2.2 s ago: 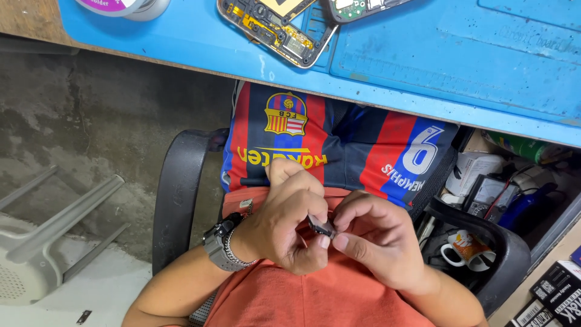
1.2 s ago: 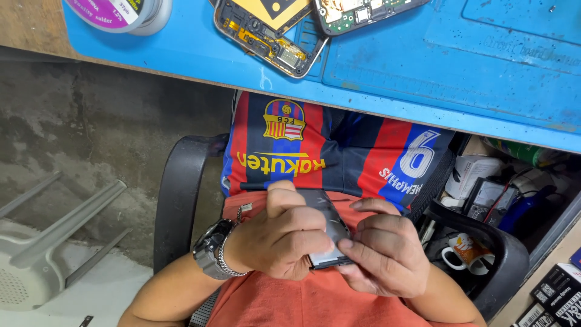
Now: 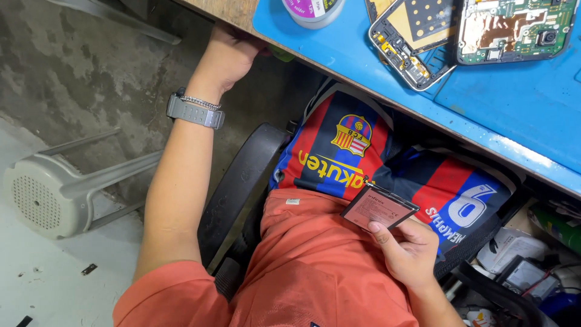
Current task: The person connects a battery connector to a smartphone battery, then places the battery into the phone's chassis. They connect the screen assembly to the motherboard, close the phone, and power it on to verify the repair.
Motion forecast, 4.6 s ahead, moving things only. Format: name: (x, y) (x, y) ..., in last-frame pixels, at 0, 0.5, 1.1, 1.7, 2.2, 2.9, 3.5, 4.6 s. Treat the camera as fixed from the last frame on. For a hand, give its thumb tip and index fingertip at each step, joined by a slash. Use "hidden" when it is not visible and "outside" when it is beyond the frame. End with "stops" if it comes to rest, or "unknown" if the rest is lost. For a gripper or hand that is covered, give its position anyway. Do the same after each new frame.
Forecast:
Infinix phone battery: (379, 210) (383, 206) (381, 205) (387, 206) (386, 204) (382, 197) (370, 202) (378, 188)
left hand: (268, 40)/(274, 28) (265, 51)/(265, 49) (267, 44)/(261, 50) (274, 42)/(265, 47) (243, 31)/(268, 42) (259, 58)/(260, 61) (379, 215)/(396, 193) (384, 185)/(388, 155)
right hand: (374, 225)/(374, 223) (377, 221)/(376, 221) (375, 218)/(373, 211) (383, 220)/(379, 210) (383, 219)/(379, 210) (380, 212)/(376, 205) (414, 215)/(410, 208) (416, 207)/(413, 202)

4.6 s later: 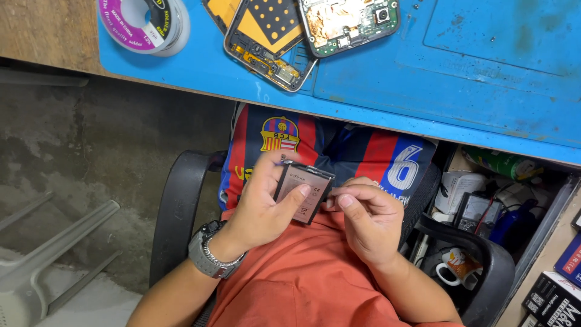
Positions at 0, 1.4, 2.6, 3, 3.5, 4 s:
Infinix phone battery: (302, 192) (309, 195) (301, 204) stops
left hand: (306, 188)/(301, 158) (315, 207)/(316, 189) (311, 213)/(307, 187) (308, 213)/(294, 191) stops
right hand: (342, 199)/(338, 194) (342, 190)/(341, 193) (328, 210)/(326, 213) (324, 211)/(323, 214) stops

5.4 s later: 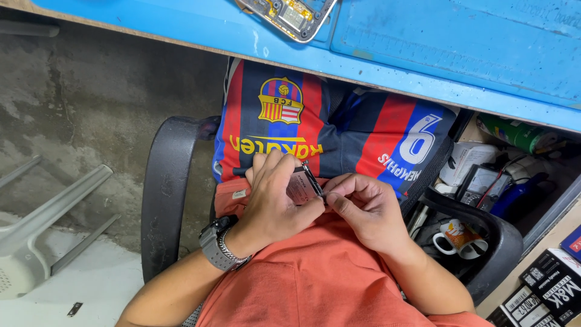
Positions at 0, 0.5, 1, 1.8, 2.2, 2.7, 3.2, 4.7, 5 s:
Infinix phone battery: (303, 185) (304, 184) (302, 182) (310, 201) (312, 201) (332, 193) (353, 190) (447, 213) (556, 151)
open phone chassis with green motherboard: outside outside outside outside outside outside outside outside (407, 64)
left hand: (318, 203)/(303, 177) (317, 205)/(304, 176) (314, 201)/(300, 178) (322, 228)/(298, 197) (312, 215)/(308, 205) (342, 208)/(318, 192) (348, 187)/(350, 154) unknown
right hand: (327, 199)/(326, 200) (326, 195)/(324, 199) (326, 197)/(325, 200) (354, 234)/(357, 223) (350, 236)/(350, 227) (366, 216)/(354, 201) (359, 191)/(346, 183) (468, 224)/(449, 197) outside

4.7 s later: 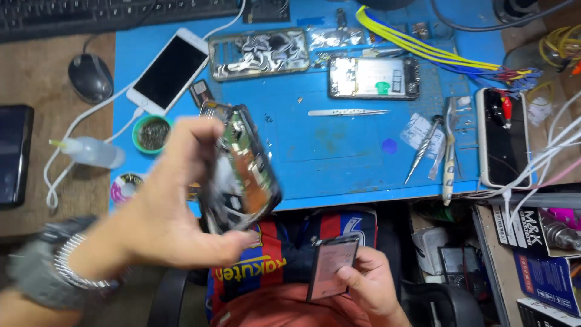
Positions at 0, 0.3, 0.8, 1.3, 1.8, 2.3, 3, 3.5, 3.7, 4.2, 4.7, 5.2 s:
Infinix phone battery: (332, 268) (365, 212) (305, 175) (291, 173) (293, 172) (288, 173) (291, 168) (296, 165) (295, 165) (300, 181) (301, 202) (315, 205)
open phone chassis with green motherboard: (238, 170) (280, 196) (290, 153) (300, 158) (299, 158) (296, 161) (297, 158) (304, 155) (304, 156) (307, 167) (310, 186) (327, 185)
left hand: (251, 236)/(235, 145) (264, 192)/(265, 168) (266, 151)/(274, 127) (266, 156)/(279, 133) (263, 155)/(277, 131) (260, 157)/(280, 136) (265, 154)/(276, 130) (277, 163)/(284, 136) (277, 163)/(284, 137) (283, 184)/(293, 163) (283, 204)/(294, 177) (291, 230)/(305, 210)
right hand: (341, 269)/(334, 258) (381, 215)/(373, 199) (313, 177)/(313, 158) (299, 172)/(297, 152) (308, 174)/(314, 160) (306, 173)/(307, 179) (307, 180)/(307, 165) (313, 174)/(311, 166) (315, 175)/(312, 167) (311, 204)/(309, 188) (313, 234)/(312, 211) (319, 230)/(321, 208)

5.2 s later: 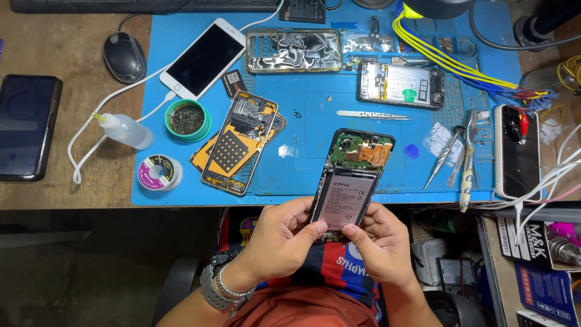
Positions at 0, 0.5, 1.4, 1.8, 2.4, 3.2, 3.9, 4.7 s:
Infinix phone battery: (346, 201) (344, 195) (317, 226) (316, 233) (333, 248) (331, 231) (329, 219) hidden
open phone chassis with green motherboard: (350, 184) (348, 181) (318, 211) (317, 218) (340, 236) (342, 243) (331, 198) (345, 150)
left hand: (326, 222)/(340, 205) (323, 227)/(335, 200) (310, 208)/(308, 187) (314, 210)/(313, 190) (335, 246)/(330, 225) (333, 249)/(333, 233) (329, 193)/(326, 179) (344, 137)/(344, 113)
right hand: (345, 227)/(346, 206) (346, 224)/(345, 206) (327, 248)/(323, 229) (326, 255)/(327, 242) (348, 242)/(351, 226) (345, 243)/(348, 232) (342, 193)/(344, 181) (348, 144)/(330, 133)

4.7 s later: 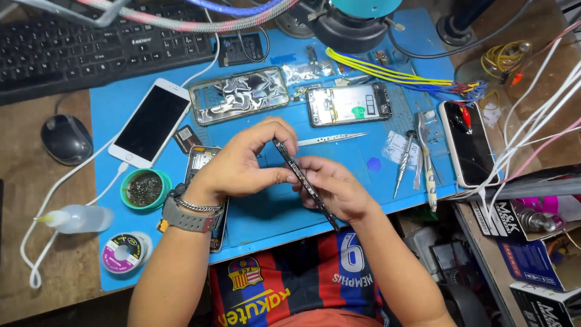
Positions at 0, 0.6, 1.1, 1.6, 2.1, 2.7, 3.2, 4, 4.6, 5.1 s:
right hand: (309, 175)/(291, 166) (318, 183)/(299, 158) (311, 181)/(292, 158) (318, 181)/(295, 161) (320, 182)/(300, 161) (320, 183)/(301, 162) (320, 183)/(302, 163) (316, 182)/(301, 162) (311, 181)/(300, 163) (318, 173)/(300, 159)

